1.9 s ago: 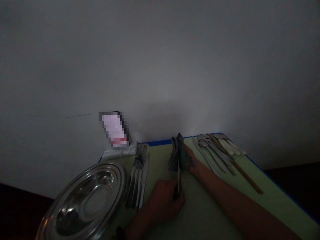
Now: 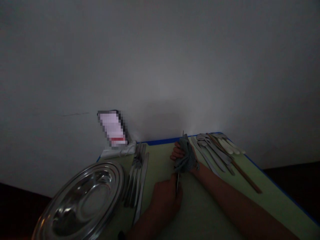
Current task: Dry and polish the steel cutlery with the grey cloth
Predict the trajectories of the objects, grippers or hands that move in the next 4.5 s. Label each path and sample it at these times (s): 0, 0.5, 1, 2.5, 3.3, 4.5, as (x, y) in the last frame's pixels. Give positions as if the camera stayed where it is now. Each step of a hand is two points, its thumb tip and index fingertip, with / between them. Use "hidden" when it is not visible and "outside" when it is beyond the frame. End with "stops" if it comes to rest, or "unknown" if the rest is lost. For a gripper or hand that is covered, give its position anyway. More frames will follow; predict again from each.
steel table knife: (179, 165) (175, 162) (175, 163) (166, 123) (163, 121) (174, 115)
grey cloth: (186, 155) hidden hidden (165, 138) (192, 120) (164, 129)
left hand: (179, 184)/(179, 180) (180, 181)/(180, 184) (178, 179)/(179, 184) (152, 133)/(150, 143) (134, 127)/(130, 133) (153, 135)/(157, 140)

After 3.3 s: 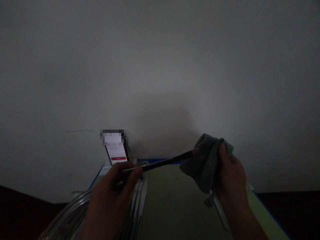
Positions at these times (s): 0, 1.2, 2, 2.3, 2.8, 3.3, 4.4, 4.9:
steel table knife: (173, 160) (186, 155) (186, 176) (177, 163) (187, 175) (176, 168) hidden (180, 164)
grey cloth: (206, 162) (175, 178) (205, 156) (168, 174) (207, 156) (181, 171) (180, 170) (183, 166)
left hand: (140, 170)/(136, 170) (162, 183)/(165, 185) (161, 197)/(163, 194) (170, 192)/(171, 196) (160, 200)/(161, 203) (166, 194)/(165, 209) unknown
right hand: (219, 142)/(208, 149) (166, 174)/(170, 165) (221, 143)/(210, 145) (172, 163)/(169, 164) (221, 142)/(211, 145) (187, 152)/(183, 164) (191, 149)/(181, 154) (197, 148)/(182, 153)

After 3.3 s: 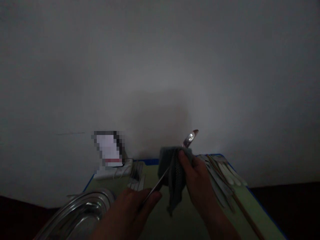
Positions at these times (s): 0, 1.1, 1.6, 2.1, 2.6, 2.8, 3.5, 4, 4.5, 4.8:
steel table knife: (169, 169) hidden (174, 165) (171, 164) (169, 164) (166, 168) (158, 167) (154, 172) (165, 176) (173, 180)
grey cloth: (174, 171) (173, 170) (176, 166) (181, 163) (190, 157) (184, 160) (178, 163) (184, 167) (172, 181) (184, 177)
right hand: (179, 152)/(176, 164) (183, 149)/(175, 154) (189, 147)/(176, 153) (188, 143)/(180, 150) (203, 141)/(192, 143) (197, 143)/(186, 148) (187, 145)/(179, 150) (192, 147)/(186, 150) (179, 162)/(171, 165) (203, 149)/(191, 150)

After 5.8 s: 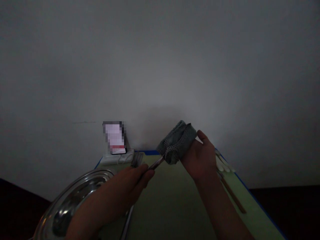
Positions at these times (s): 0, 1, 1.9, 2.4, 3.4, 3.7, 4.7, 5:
steel table knife: (162, 159) hidden (166, 151) (175, 169) (174, 160) (184, 159) (178, 152) (183, 153)
grey cloth: (177, 142) (173, 143) (164, 154) (182, 143) (182, 155) (212, 145) (183, 153) (203, 146)
right hand: (194, 130)/(184, 125) (183, 130)/(177, 129) (169, 137)/(164, 137) (193, 127)/(183, 125) (190, 136)/(185, 138) (222, 132)/(213, 132) (193, 127)/(188, 141) (218, 127)/(209, 132)

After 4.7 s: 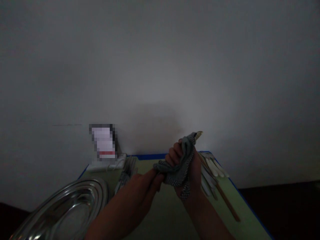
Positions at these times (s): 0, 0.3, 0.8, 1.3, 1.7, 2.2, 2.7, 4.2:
steel table knife: (173, 162) (179, 163) (171, 174) (169, 168) (155, 154) (145, 149) (157, 151) (176, 166)
grey cloth: (179, 165) (201, 157) (197, 171) (175, 177) (169, 158) (166, 149) (174, 149) (186, 170)
left hand: (159, 180)/(161, 187) (152, 187)/(151, 197) (147, 192)/(147, 200) (153, 188)/(155, 199) (141, 173)/(140, 182) (134, 167)/(135, 176) (142, 170)/(144, 179) (163, 183)/(161, 195)
right hand: (191, 135)/(184, 151) (217, 137)/(207, 142) (216, 146)/(208, 161) (192, 148)/(184, 163) (188, 137)/(175, 139) (175, 140)/(168, 138) (193, 135)/(184, 136) (201, 142)/(192, 157)

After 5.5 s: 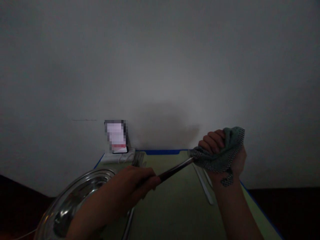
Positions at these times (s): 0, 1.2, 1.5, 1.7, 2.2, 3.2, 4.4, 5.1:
steel table knife: (190, 161) (186, 162) (187, 162) (190, 162) (187, 164) (185, 163) (185, 164) (184, 166)
grey cloth: (222, 153) (212, 152) (214, 152) (216, 152) (211, 155) (208, 154) (200, 155) (198, 156)
left hand: (159, 180)/(155, 191) (160, 184)/(157, 193) (154, 189)/(159, 184) (154, 190)/(159, 192) (160, 187)/(165, 179) (167, 186)/(180, 167) (164, 196)/(170, 185) (166, 198)/(167, 185)
right hand: (234, 131)/(227, 140) (225, 130)/(218, 142) (229, 130)/(221, 143) (228, 130)/(221, 142) (221, 132)/(217, 146) (219, 132)/(214, 142) (214, 134)/(208, 146) (209, 135)/(205, 146)

